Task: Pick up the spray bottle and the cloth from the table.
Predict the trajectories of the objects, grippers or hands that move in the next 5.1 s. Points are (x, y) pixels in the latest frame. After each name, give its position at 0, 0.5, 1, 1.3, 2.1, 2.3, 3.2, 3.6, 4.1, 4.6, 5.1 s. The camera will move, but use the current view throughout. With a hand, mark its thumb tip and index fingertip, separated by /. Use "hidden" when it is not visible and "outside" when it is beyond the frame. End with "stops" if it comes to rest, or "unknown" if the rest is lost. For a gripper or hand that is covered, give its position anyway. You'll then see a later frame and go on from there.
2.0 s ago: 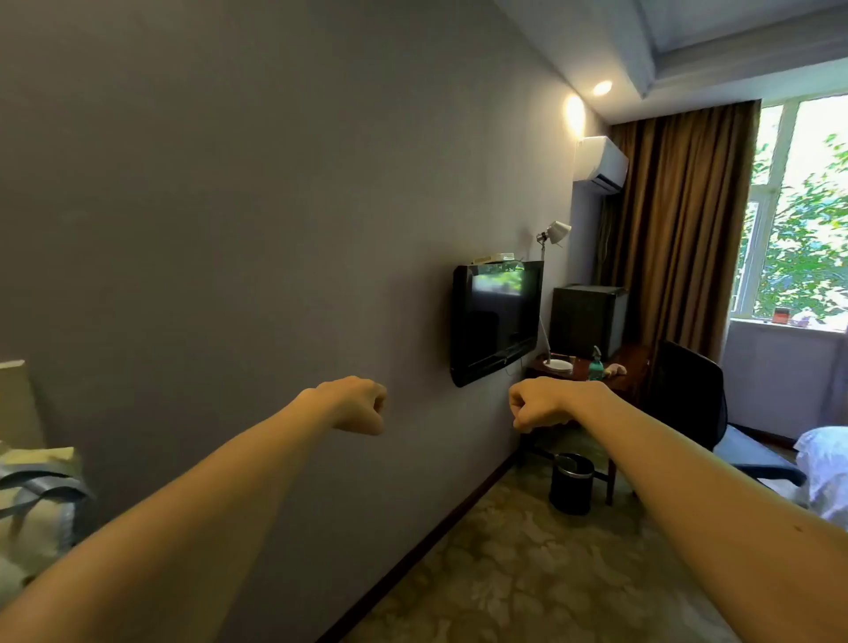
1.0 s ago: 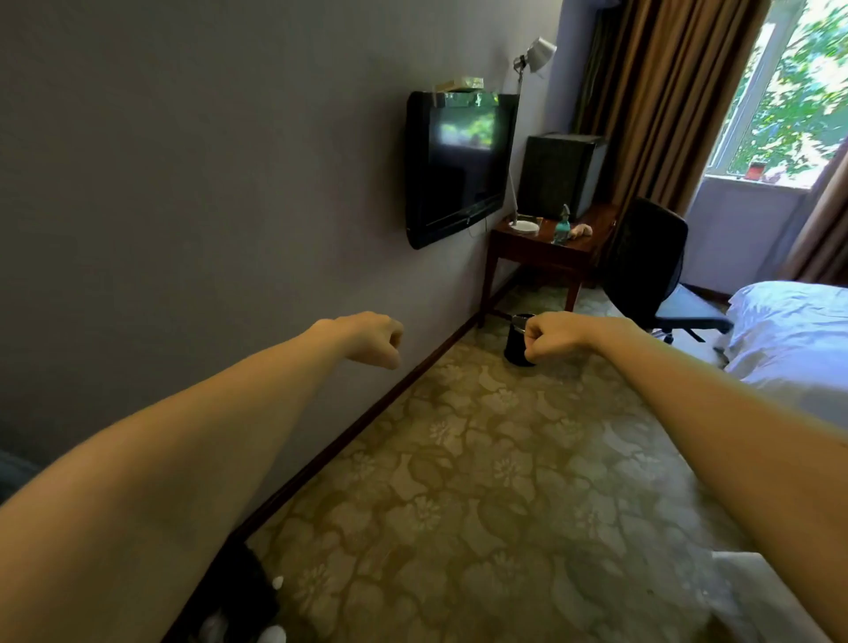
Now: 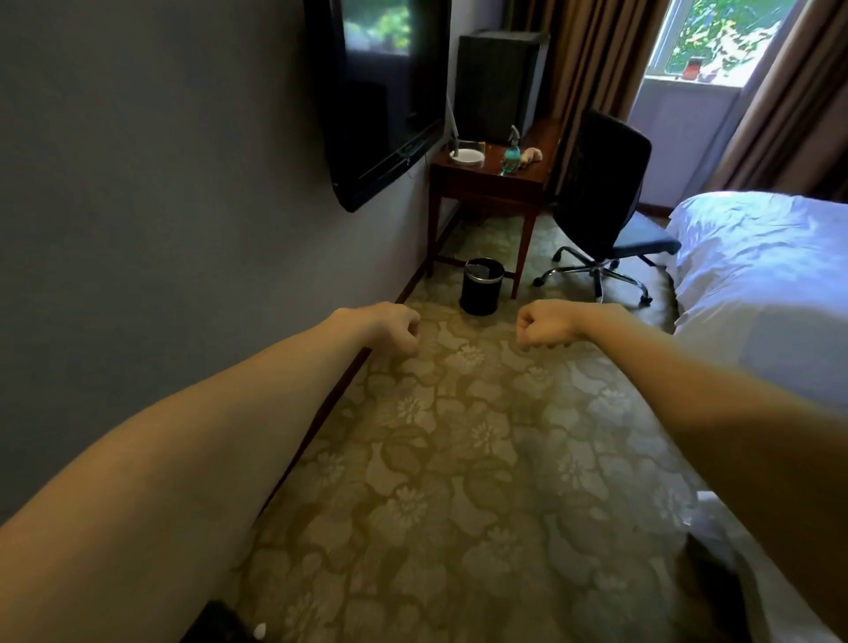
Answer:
left hand: (412, 349)/(411, 345) (475, 317)/(473, 313) (511, 295)/(511, 294) (512, 275)/(511, 275) (531, 222)/(531, 223) (541, 217)/(541, 219) (570, 191)/(568, 193) (558, 179)/(555, 181) (545, 156)/(543, 158) (555, 157)/(555, 157) (571, 151)/(568, 152)
right hand: (520, 346)/(524, 343) (573, 298)/(574, 297) (602, 283)/(603, 283) (601, 270)/(599, 271) (597, 214)/(595, 219) (607, 211)/(604, 215) (627, 184)/(624, 186) (610, 176)/(607, 178) (590, 152)/(588, 155) (596, 158)/(593, 157) (609, 153)/(607, 152)

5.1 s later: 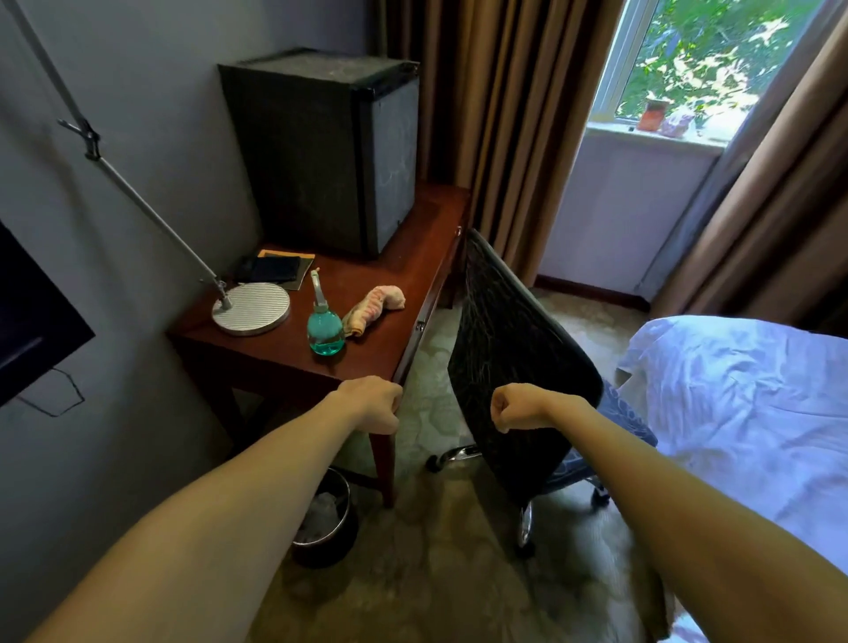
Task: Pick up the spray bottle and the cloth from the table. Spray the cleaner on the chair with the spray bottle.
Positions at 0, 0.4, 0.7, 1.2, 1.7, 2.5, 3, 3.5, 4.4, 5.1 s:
teal spray bottle: (325, 327) (325, 327) (325, 327) (325, 327) (325, 327) (327, 321) (325, 318) (340, 346) (389, 489) (292, 558)
rolled pink and beige cloth: (372, 306) (372, 306) (372, 306) (372, 306) (372, 306) (368, 314) (369, 318) (398, 335) (489, 501) (425, 520)
left hand: (394, 421)/(392, 415) (362, 409)/(361, 404) (333, 375)/(330, 369) (309, 326)/(304, 322) (333, 310)/(320, 304) (333, 312)/(323, 299) (332, 309)/(323, 295) (346, 337)/(342, 320) (425, 445)/(428, 427) (337, 519)/(337, 505)
right hand: (502, 428)/(496, 422) (470, 396)/(467, 395) (425, 359)/(423, 354) (376, 303)/(375, 296) (372, 308)/(368, 295) (369, 319)/(354, 304) (370, 311)/(363, 305) (402, 332)/(397, 316) (499, 506)/(503, 470) (428, 528)/(440, 486)

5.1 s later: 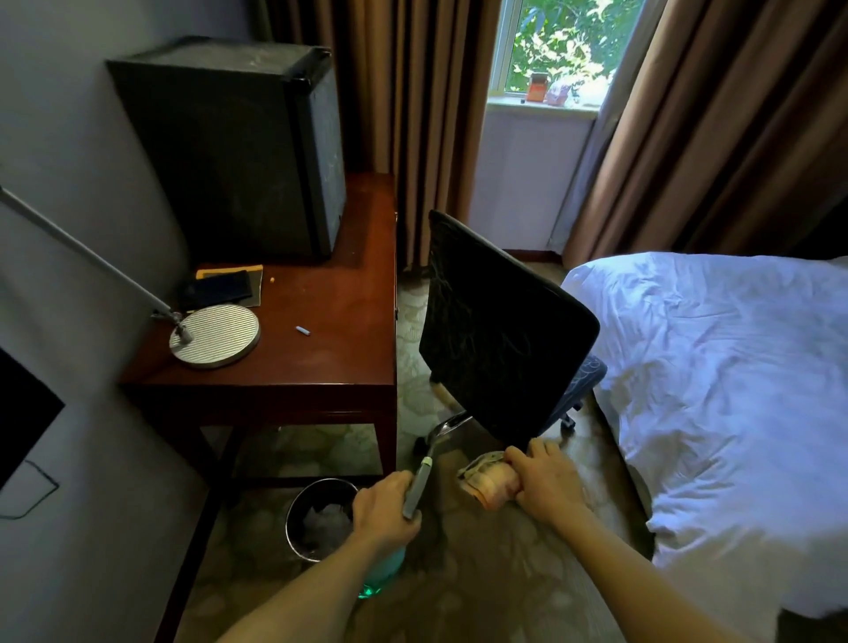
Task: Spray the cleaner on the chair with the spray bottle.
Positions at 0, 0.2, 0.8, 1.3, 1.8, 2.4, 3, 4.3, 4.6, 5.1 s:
teal spray bottle: (388, 557) (371, 577) (374, 617) outside (373, 617) (451, 559) (541, 517) (604, 456) (635, 447) (668, 433)
rolled pink and beige cloth: (494, 480) (483, 498) (501, 540) (511, 547) (505, 530) (570, 491) (643, 485) (668, 373) (670, 355) (681, 338)
left hand: (419, 506)/(415, 494) (403, 521)/(400, 507) (414, 557)/(414, 540) (390, 585)/(385, 562) (403, 551)/(401, 535) (484, 504)/(479, 480) (568, 477)/(561, 450) (610, 407)/(602, 403) (632, 400)/(623, 398) (658, 394)/(642, 394)
right hand: (505, 485)/(501, 447) (494, 502)/(492, 461) (510, 544)/(507, 500) (522, 550)/(519, 508) (514, 532)/(509, 491) (581, 494)/(571, 460) (659, 493)/(651, 461) (680, 375)/(665, 359) (680, 356)/(662, 340) (689, 335)/(669, 324)

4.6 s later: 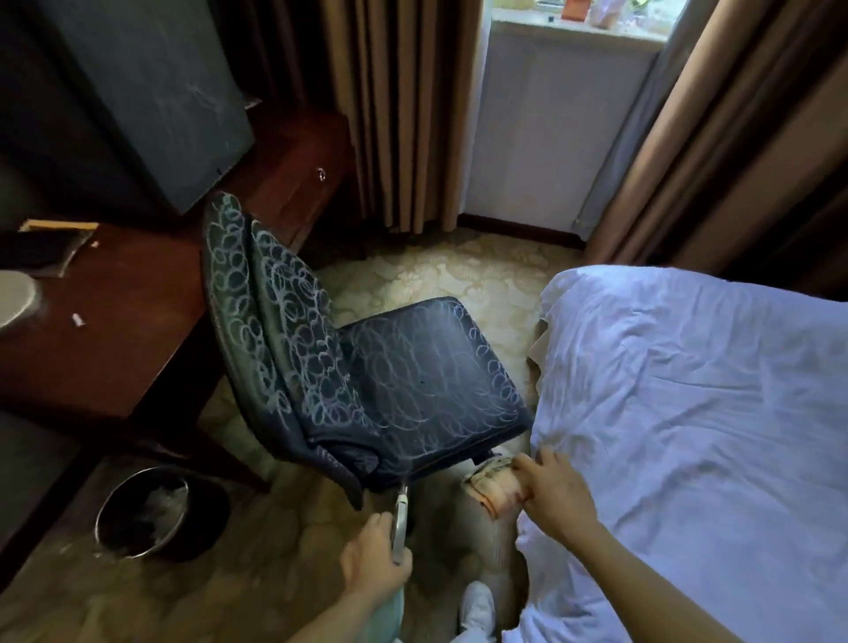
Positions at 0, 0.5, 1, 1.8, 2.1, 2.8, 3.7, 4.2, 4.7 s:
teal spray bottle: (390, 607) (473, 594) (495, 586) (521, 584) (502, 559) (452, 542) (508, 559) (490, 513) (491, 447)
rolled pink and beige cloth: (501, 487) (544, 458) (557, 445) (585, 459) (560, 452) (499, 438) (470, 389) (472, 392) (465, 330)
left hand: (405, 542)/(399, 531) (462, 539)/(443, 528) (492, 535)/(481, 520) (518, 517)/(507, 506) (501, 500)/(483, 488) (434, 483)/(415, 479) (482, 526)/(453, 534) (451, 468)/(431, 473) (458, 398)/(449, 400)
right hand: (519, 490)/(509, 455) (565, 453)/(544, 426) (581, 452)/(563, 424) (609, 458)/(590, 435) (582, 448)/(561, 421) (513, 440)/(498, 409) (487, 380)/(464, 372) (485, 384)/(461, 372) (478, 323)/(457, 310)

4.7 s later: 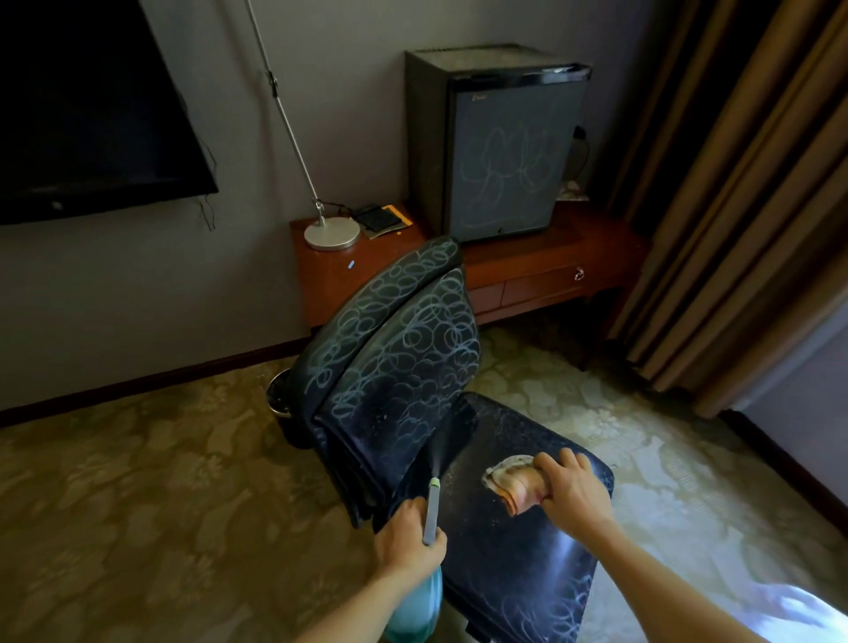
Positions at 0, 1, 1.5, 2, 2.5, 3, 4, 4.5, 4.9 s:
teal spray bottle: (417, 597) (435, 609) (416, 524) (480, 534) (485, 576) (398, 583) (11, 602) (112, 410) (194, 277)
rolled pink and beige cloth: (519, 484) (548, 506) (524, 481) (569, 495) (585, 524) (502, 515) (201, 521) (219, 388) (274, 306)
left hand: (441, 523)/(434, 516) (437, 556)/(421, 528) (402, 449)/(397, 462) (483, 459)/(477, 459) (496, 511)/(482, 495) (420, 530)/(411, 513) (116, 540)/(101, 532) (166, 397)/(160, 385) (233, 277)/(230, 270)
right hand: (538, 492)/(531, 460) (569, 513)/(558, 485) (545, 489)/(534, 461) (592, 506)/(580, 475) (605, 533)/(596, 501) (524, 536)/(515, 501) (214, 523)/(214, 485) (232, 390)/(230, 368) (286, 308)/(287, 291)

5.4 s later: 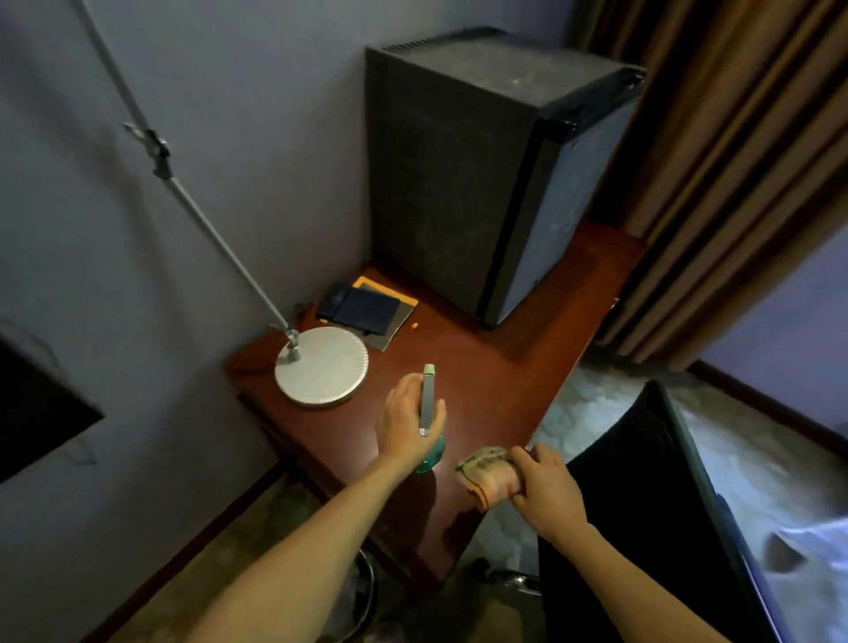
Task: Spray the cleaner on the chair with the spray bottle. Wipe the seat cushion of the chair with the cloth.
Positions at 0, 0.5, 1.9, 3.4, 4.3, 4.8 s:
teal spray bottle: (431, 441) (445, 384) (432, 390) stops
rolled pink and beige cloth: (493, 477) (472, 430) outside outside outside outside
left hand: (442, 399)/(429, 391) (459, 351)/(446, 339) outside/(502, 630) outside outside outside
right hand: (510, 490)/(507, 458) (490, 434)/(489, 412) outside outside outside outside

